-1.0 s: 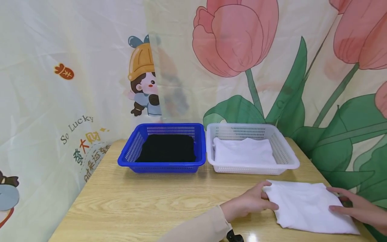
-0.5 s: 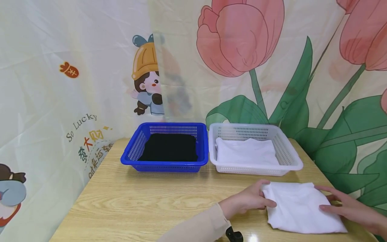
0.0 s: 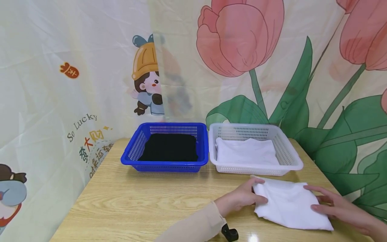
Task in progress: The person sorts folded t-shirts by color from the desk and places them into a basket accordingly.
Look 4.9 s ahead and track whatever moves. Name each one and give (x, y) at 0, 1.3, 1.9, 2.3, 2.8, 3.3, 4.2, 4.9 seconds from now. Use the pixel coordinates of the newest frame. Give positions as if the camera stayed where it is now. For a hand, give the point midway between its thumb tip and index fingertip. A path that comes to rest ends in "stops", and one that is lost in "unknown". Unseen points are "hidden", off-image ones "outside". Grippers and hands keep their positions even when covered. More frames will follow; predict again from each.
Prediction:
folded white t-shirt: (290, 204) (278, 193) (278, 175) (268, 151) (258, 143) (253, 145) (251, 148) (250, 149)
left hand: (266, 193) (255, 187) (253, 167) (246, 147) (239, 139) (235, 140) (233, 142) (232, 145)
right hand: (308, 196) (294, 187) (298, 167) (289, 143) (277, 137) (269, 138) (266, 140) (265, 143)

